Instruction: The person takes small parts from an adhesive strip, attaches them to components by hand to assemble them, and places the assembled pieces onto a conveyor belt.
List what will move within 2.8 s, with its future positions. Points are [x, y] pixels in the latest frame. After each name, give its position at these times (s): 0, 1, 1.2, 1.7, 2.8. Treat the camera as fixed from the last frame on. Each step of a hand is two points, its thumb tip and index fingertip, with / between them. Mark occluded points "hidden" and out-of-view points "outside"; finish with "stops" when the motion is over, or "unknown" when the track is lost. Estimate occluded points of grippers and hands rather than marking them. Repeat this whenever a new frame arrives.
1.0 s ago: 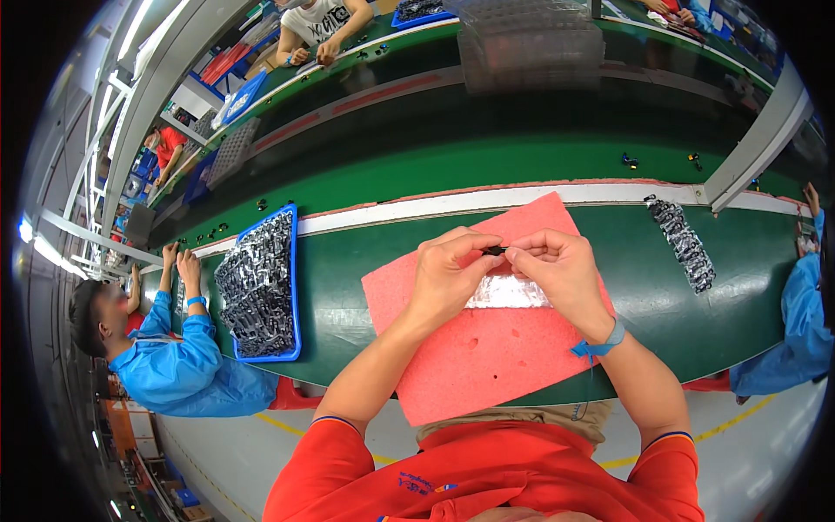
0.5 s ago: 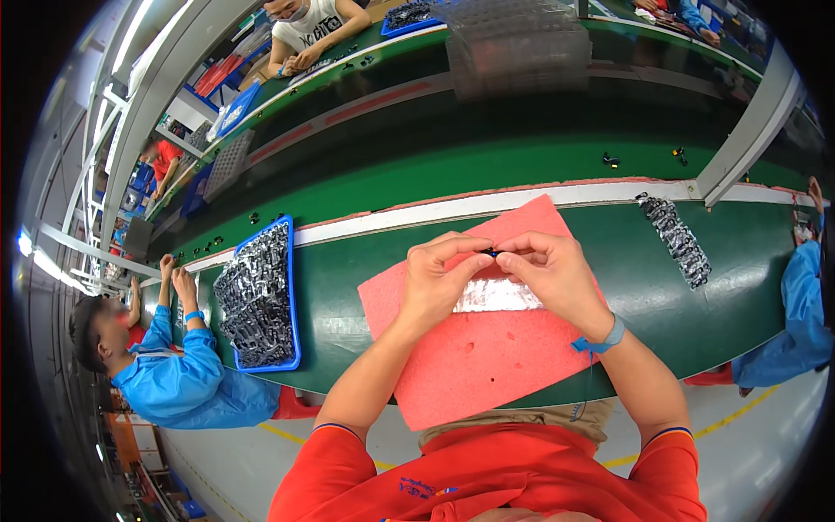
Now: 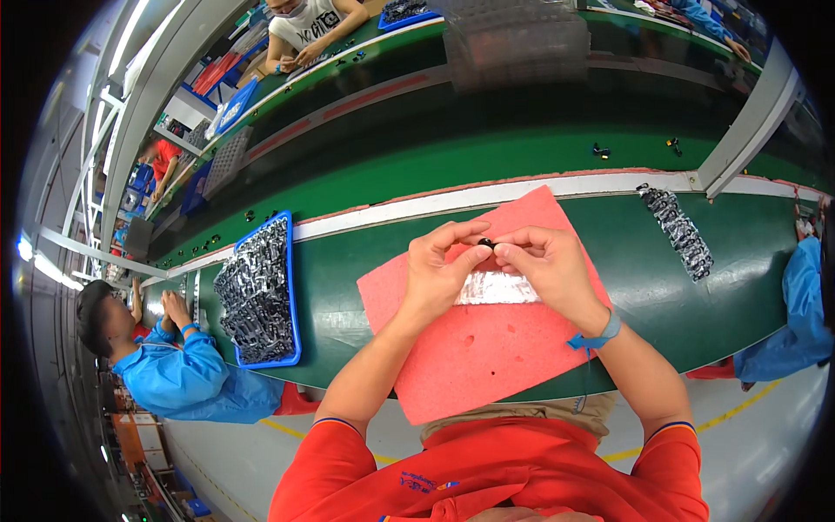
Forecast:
small black component: [487, 244] [490, 245] [490, 245] [485, 241] [401, 185]
left hand: [485, 253]/[485, 230] [490, 259]/[486, 234] [491, 259]/[488, 234] [487, 251]/[486, 231] [436, 287]/[434, 281]
right hand: [501, 251]/[496, 241] [503, 239]/[488, 236] [505, 239]/[488, 236] [504, 238]/[488, 232] [444, 296]/[447, 285]

